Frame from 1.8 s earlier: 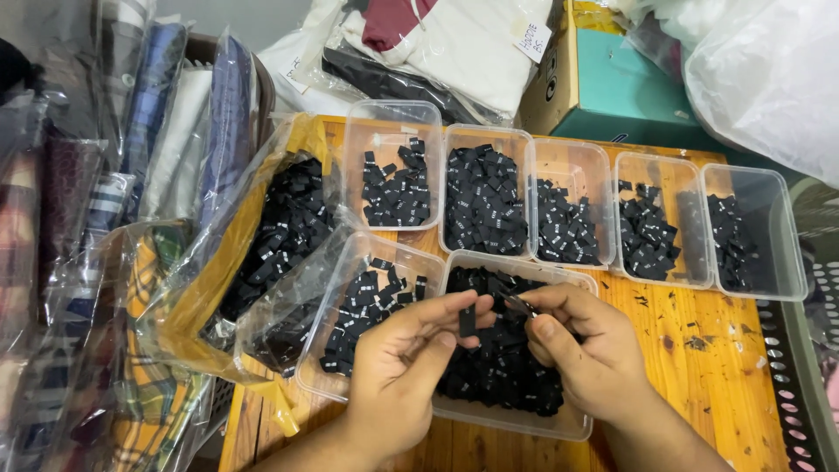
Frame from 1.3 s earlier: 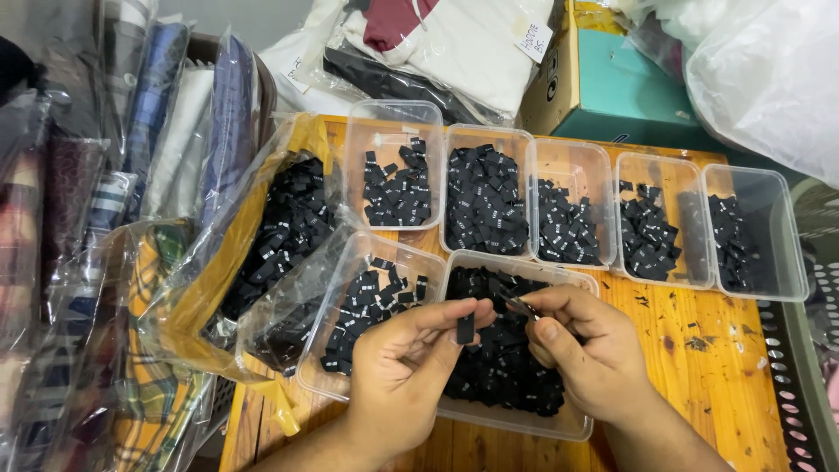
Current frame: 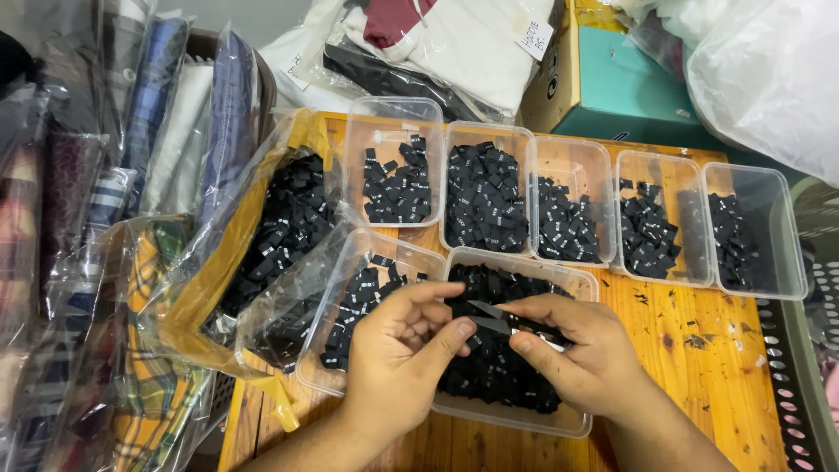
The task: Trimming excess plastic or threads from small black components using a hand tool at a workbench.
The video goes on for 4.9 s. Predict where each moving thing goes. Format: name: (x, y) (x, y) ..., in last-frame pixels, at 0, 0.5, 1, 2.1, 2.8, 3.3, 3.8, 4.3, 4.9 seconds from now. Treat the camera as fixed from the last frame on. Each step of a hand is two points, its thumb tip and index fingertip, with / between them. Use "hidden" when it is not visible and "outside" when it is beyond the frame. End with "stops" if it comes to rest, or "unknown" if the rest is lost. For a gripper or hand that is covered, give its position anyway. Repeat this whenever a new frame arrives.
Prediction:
left hand: (467, 325)/(460, 290) (464, 322)/(470, 305) (475, 328)/(457, 319) (454, 316)/(467, 301) (456, 321)/(458, 310) (460, 325)/(459, 316) stops

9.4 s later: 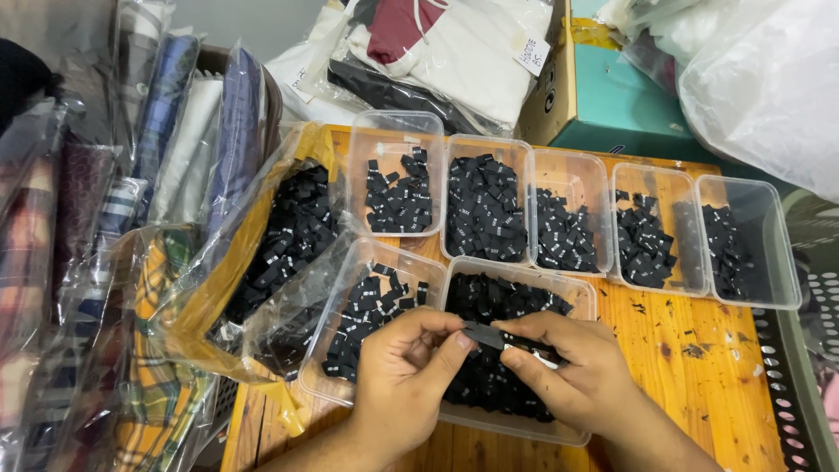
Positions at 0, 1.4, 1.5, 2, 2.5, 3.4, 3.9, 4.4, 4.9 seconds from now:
black thread snips: (505, 340) (520, 320) (520, 321) (518, 325) (505, 342) (504, 339) (512, 330) (517, 323) (518, 317)
left hand: (466, 338)/(469, 330) (469, 341)/(453, 318) (468, 340)/(447, 323) (468, 340)/(461, 316) (462, 338)/(468, 333) (462, 335)/(465, 332) (470, 337)/(473, 327) (470, 341)/(474, 338) (470, 343)/(458, 301)
right hand: (509, 355)/(497, 328) (525, 333)/(517, 310) (525, 333)/(515, 312) (523, 336)/(510, 314) (507, 358)/(499, 329) (504, 355)/(498, 326) (516, 344)/(506, 314) (522, 336)/(515, 307) (522, 331)/(513, 305)

